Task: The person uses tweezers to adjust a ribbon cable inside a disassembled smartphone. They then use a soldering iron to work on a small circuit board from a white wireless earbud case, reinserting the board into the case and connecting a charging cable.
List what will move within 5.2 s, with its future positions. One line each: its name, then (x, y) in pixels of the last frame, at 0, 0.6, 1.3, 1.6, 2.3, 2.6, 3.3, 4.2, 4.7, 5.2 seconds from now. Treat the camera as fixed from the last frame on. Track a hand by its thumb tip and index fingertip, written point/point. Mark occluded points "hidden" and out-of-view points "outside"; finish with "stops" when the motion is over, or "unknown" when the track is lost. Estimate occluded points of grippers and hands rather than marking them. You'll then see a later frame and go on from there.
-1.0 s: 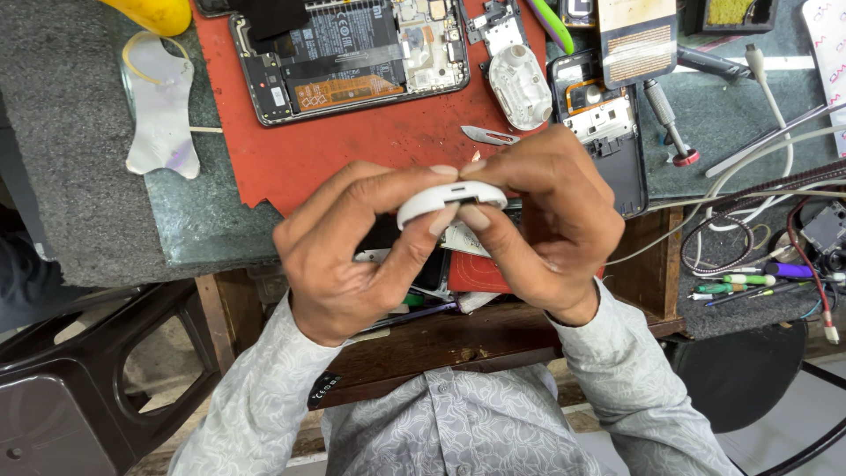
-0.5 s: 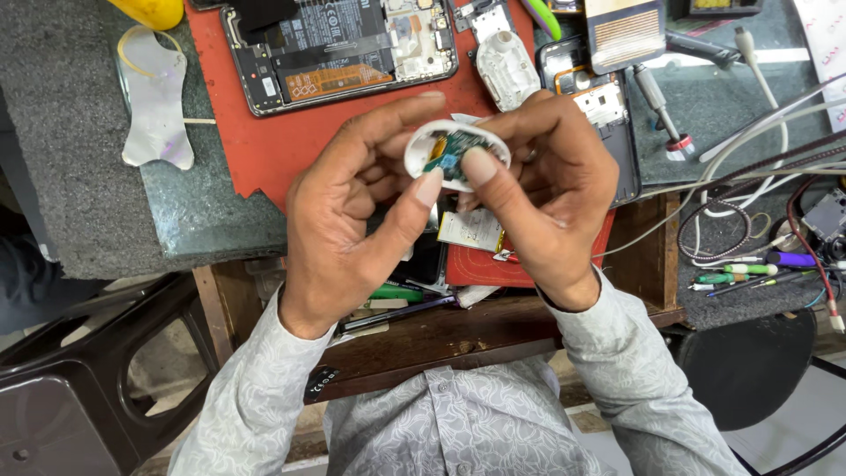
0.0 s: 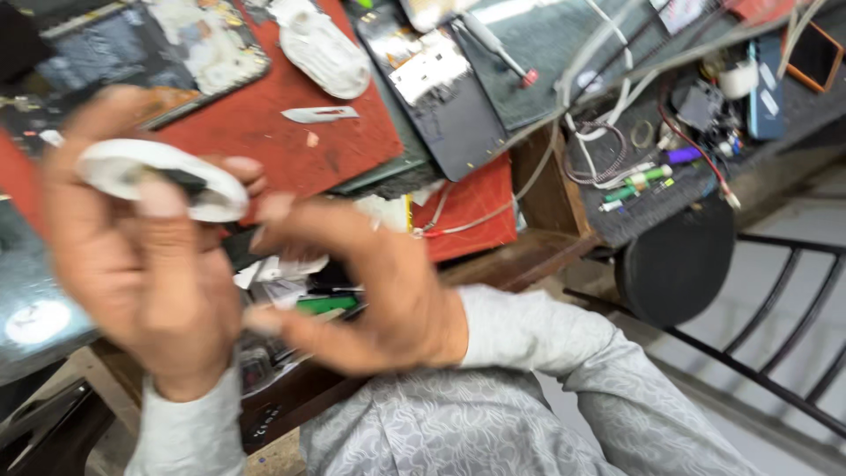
white earbud case with green circuit board: (164, 178) (189, 200) (228, 193) (261, 172) (304, 197) (311, 202) (364, 194) (426, 234) (379, 252) (367, 248)
white charging cable: (601, 148) (601, 148) (734, 160) (685, 149) (485, 107) (481, 104) (493, 115) (493, 105) (476, 98) (470, 95)
left hand: (173, 188)/(157, 139) (187, 199)/(191, 192) (235, 186)/(217, 172) (258, 170)/(263, 133) (292, 195)/(309, 158) (302, 200)/(319, 163) (355, 218)/(350, 155) (402, 241)/(424, 213) (403, 243)/(386, 219) (406, 239)/(377, 227)
right hand: (267, 312)/(284, 239) (669, 163)/(673, 162) (798, 155)/(828, 165) unknown

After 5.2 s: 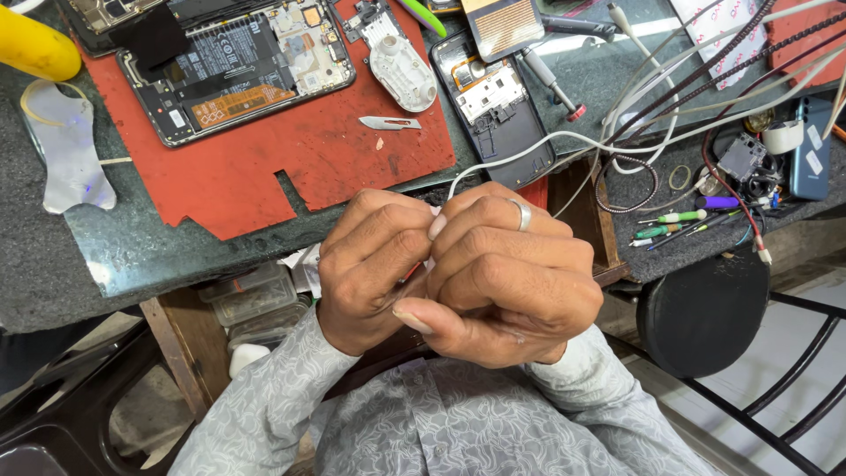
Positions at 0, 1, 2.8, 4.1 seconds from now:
white earbud case with green circuit board: (431, 258) (399, 201) hidden (400, 227)
white charging cable: (542, 138) (565, 144) (649, 275) (737, 164)
left hand: (462, 256)/(438, 241) (404, 198)/(400, 152) outside/(744, 469) (397, 196)/(400, 183)
right hand: (391, 301)/(448, 307) (441, 201)/(442, 182) (593, 396)/(613, 429) (662, 235)/(649, 203)

